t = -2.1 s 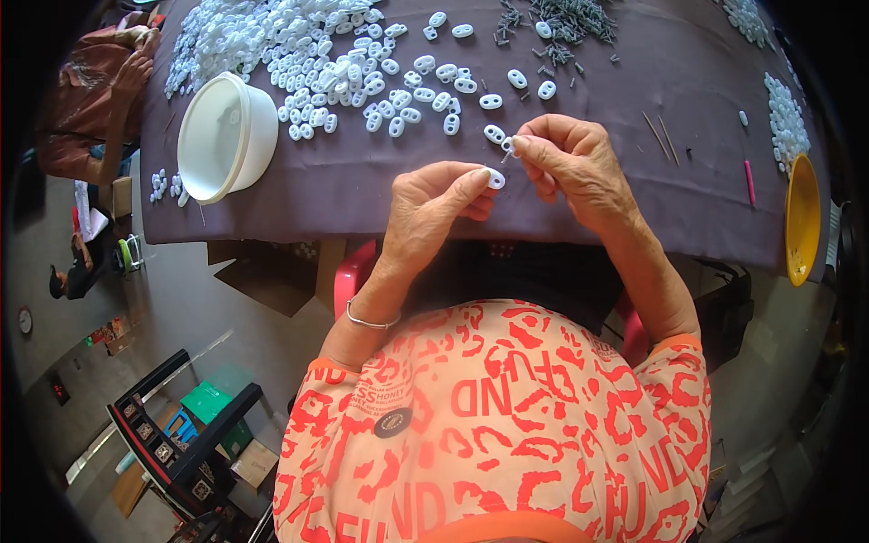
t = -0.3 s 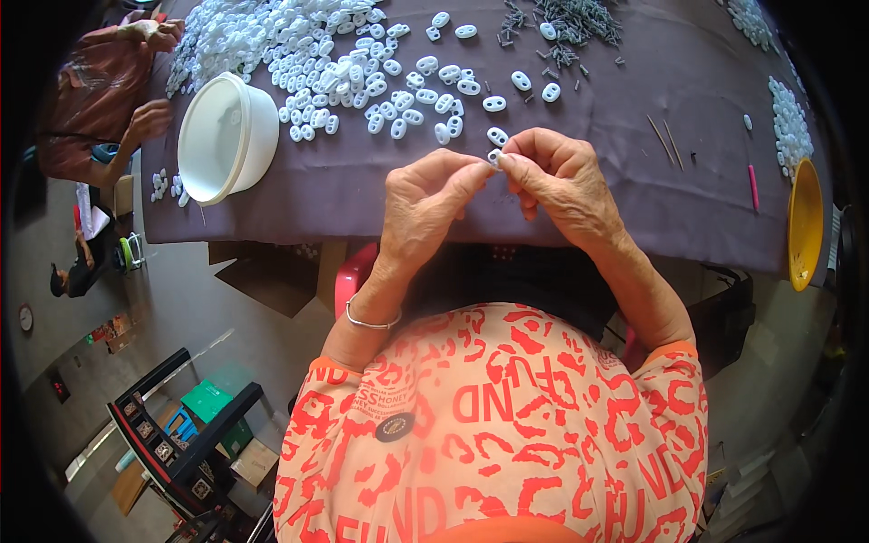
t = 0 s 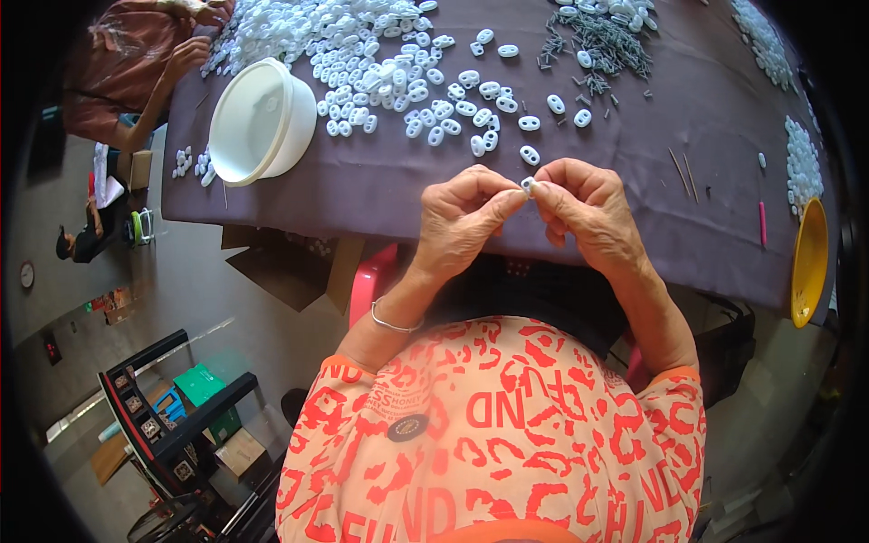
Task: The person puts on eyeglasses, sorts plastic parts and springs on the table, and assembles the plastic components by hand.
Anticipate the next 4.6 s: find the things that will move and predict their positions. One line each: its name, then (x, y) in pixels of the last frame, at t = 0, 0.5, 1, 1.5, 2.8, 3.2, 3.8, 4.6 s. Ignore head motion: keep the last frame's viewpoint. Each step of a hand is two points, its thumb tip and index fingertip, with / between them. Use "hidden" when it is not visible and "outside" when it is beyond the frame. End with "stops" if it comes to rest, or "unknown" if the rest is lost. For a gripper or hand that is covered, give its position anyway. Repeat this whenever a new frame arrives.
white oval two-hole plastic housing: (478, 145) (478, 145) (478, 145) (474, 139) (499, 192) stops
left hand: (520, 199)/(520, 196) (508, 197)/(513, 194) (514, 189)/(519, 192) (484, 149)/(465, 142) (488, 196)/(497, 187) stops

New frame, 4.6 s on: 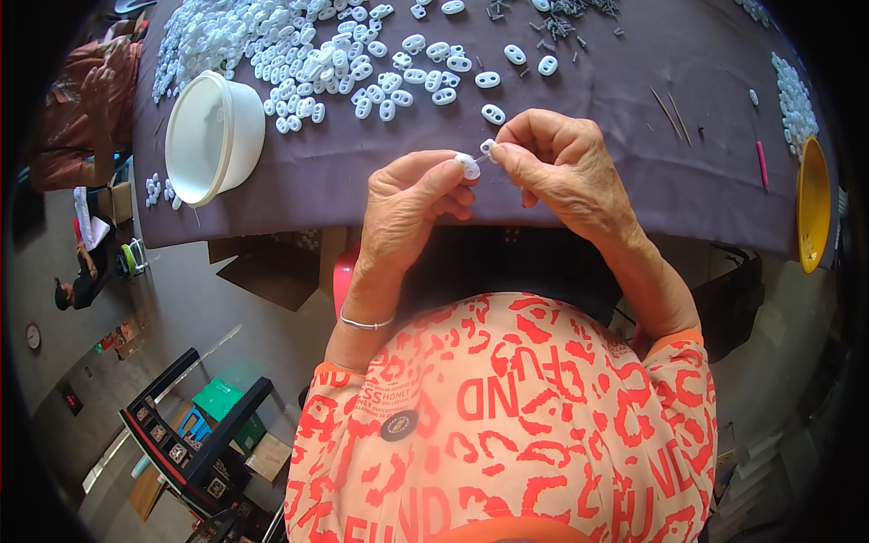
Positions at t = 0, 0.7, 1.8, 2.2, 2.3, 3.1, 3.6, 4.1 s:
white oval two-hole plastic housing: (467, 166) (464, 168) (422, 123) (428, 120) (434, 120) (465, 153) (474, 157) (466, 163)
small white plastic plunger with spring: (489, 147) (488, 147) (476, 150) (492, 125) (492, 127) (468, 108) (472, 107) (456, 118)
left hand: (450, 164)/(463, 160) (452, 166)/(460, 157) (474, 168)/(469, 161) (432, 127)/(420, 117) (437, 127)/(427, 116) (456, 150)/(466, 141) (463, 154)/(473, 155) (461, 160)/(468, 154)
right hand: (496, 146)/(499, 155) (497, 147)/(497, 154) (480, 149)/(484, 157) (497, 124)/(499, 130) (497, 126)/(499, 131) (482, 103)/(472, 111) (486, 103)/(478, 110) (469, 115)/(464, 120)

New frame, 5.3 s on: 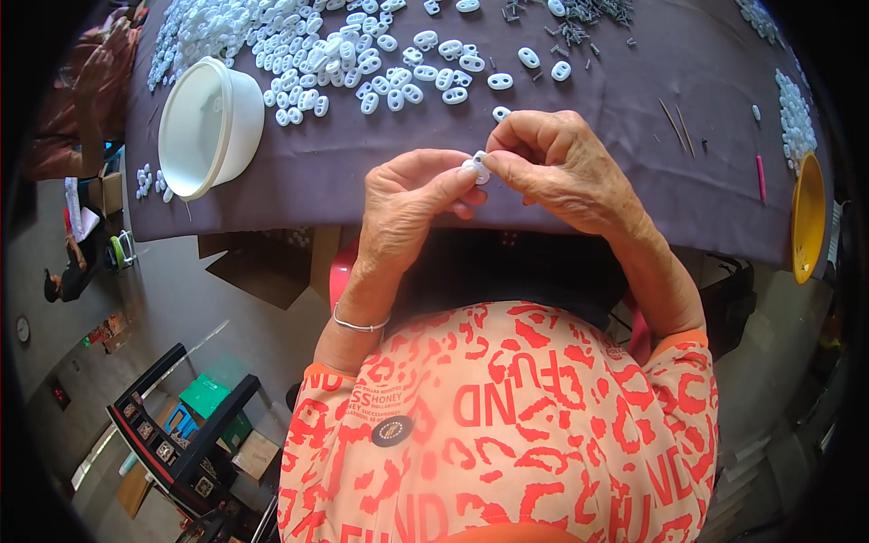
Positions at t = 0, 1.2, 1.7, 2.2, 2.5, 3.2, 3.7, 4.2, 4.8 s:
small white plastic plunger with spring: (481, 157) (483, 166) (479, 153) (471, 141) (475, 147) (481, 160) (483, 163) (478, 164) (480, 149)
right hand: (490, 156)/(495, 159) (489, 169)/(501, 177) (485, 162)/(496, 169) (484, 139)/(489, 142) (489, 144)/(494, 145) (490, 156)/(502, 161) (495, 161)/(507, 165) (490, 164)/(500, 170) (487, 148)/(497, 158)

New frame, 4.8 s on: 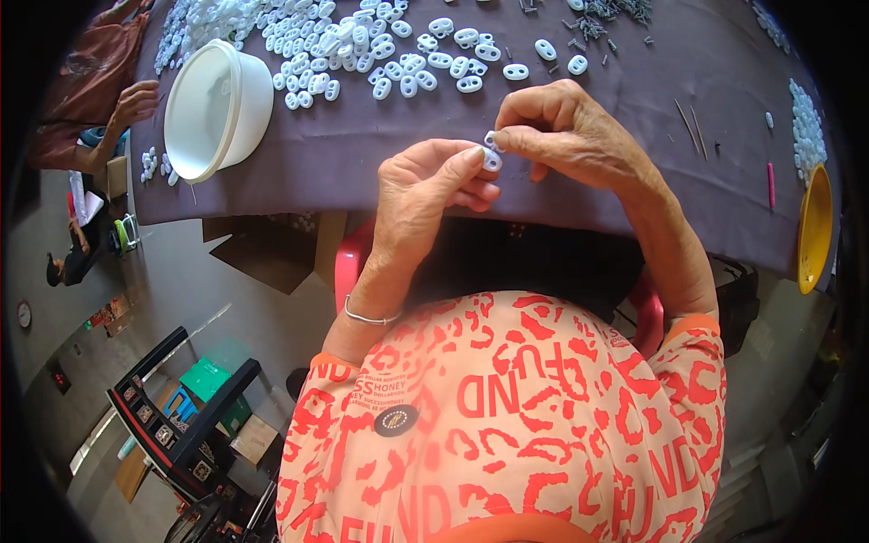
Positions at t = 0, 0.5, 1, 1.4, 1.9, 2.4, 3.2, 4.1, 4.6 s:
white oval two-hole plastic housing: (489, 159) (470, 142) (458, 116) stops
white oval two-hole plastic housing: (470, 84) (470, 84) (470, 84) (470, 84) (503, 101) (497, 113) (503, 136) (472, 139) (479, 148)
small white plastic plunger with spring: (492, 138) (503, 123) (529, 109) (542, 104) (537, 87) (504, 97) (498, 101) (490, 117) (484, 133)
left hand: (472, 151)/(482, 152) (463, 134)/(464, 135) (453, 98)/(441, 86) (475, 92)/(461, 74) (497, 106)/(492, 95) (488, 123)/(486, 108) (489, 129)/(491, 115) (455, 140)/(460, 123) (465, 145)/(472, 135)
right hand: (499, 138)/(508, 149) (510, 123)/(513, 135) (534, 108)/(535, 121) (548, 101)/(549, 118) (546, 89)/(539, 101) (516, 99)/(507, 107) (513, 101)/(500, 111) (498, 122)/(500, 126) (495, 132)/(499, 143)

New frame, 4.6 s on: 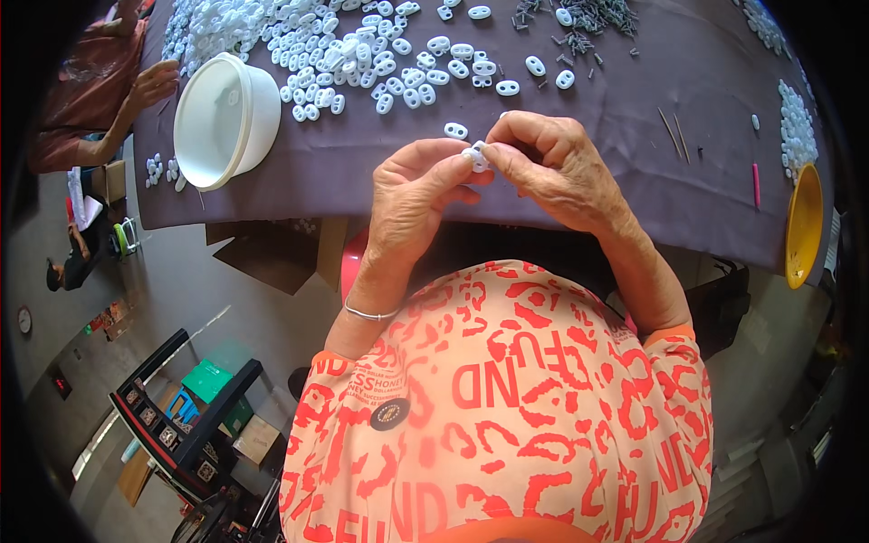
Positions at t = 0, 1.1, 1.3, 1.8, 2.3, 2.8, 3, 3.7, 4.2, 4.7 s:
white oval two-hole plastic housing: (475, 160) (478, 168) (474, 157) (482, 158) (476, 160) (465, 156) (448, 153) (390, 146) (351, 144) (351, 144)
small white plastic plunger: (482, 81) (482, 81) (482, 81) (482, 81) (482, 81) (482, 81) (482, 81) (478, 81) (522, 97) (570, 118)
left hand: (462, 158)/(469, 147) (466, 166)/(471, 160) (454, 155)/(460, 146) (466, 157)/(478, 160) (462, 158)/(475, 158) (459, 160)/(471, 158) (460, 162)/(472, 160) (412, 129)/(400, 118) (463, 134)/(452, 125) (501, 78)/(489, 72)
right hand: (490, 146)/(494, 155) (483, 169)/(493, 175) (483, 172)/(491, 154) (489, 166)/(496, 146) (487, 171)/(494, 158) (481, 176)/(488, 163) (481, 180)/(483, 165) (491, 86)/(487, 68) (516, 111)/(512, 107) (574, 122)/(577, 113)

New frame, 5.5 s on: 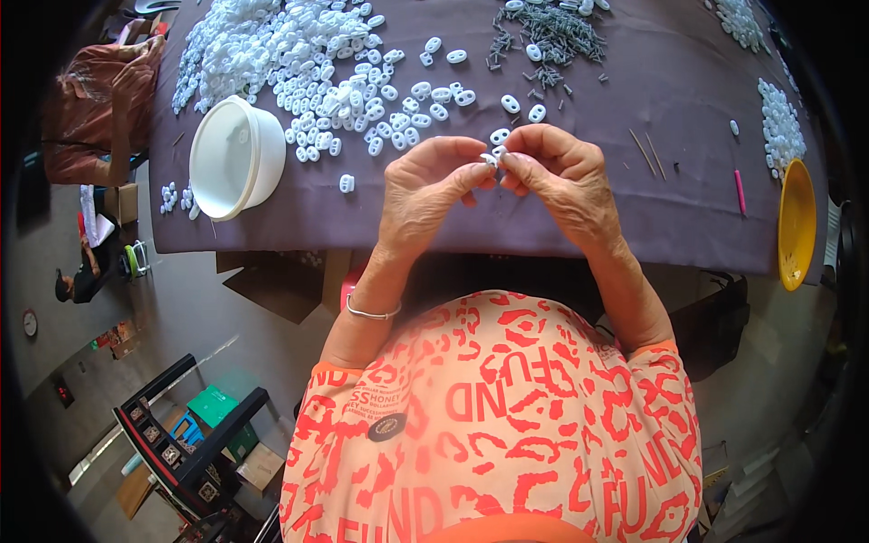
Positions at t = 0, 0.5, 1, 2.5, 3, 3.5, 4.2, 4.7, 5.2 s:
white oval two-hole plastic housing: hidden (442, 144) (442, 144) (442, 144) (442, 144) (442, 144) (445, 139) (474, 169) (473, 177)
small white plastic plunger: (498, 153) (489, 176) (489, 175) (482, 189) (487, 172) (490, 181) (507, 157) (503, 159) (497, 164)
left hand: (484, 169)/(483, 151) (484, 189)/(476, 157) (485, 195)/(477, 161) (479, 199)/(476, 170) (481, 192)/(482, 186) (486, 191)/(488, 192) (456, 142)/(436, 141) (470, 168)/(470, 157) (466, 175)/(469, 164)
right hand: (508, 156)/(502, 147) (496, 177)/(493, 170) (498, 173)/(493, 169) (490, 190)/(491, 187) (496, 169)/(491, 171) (496, 180)/(494, 182) (516, 156)/(510, 158) (510, 159)/(506, 160) (504, 164)/(501, 162)

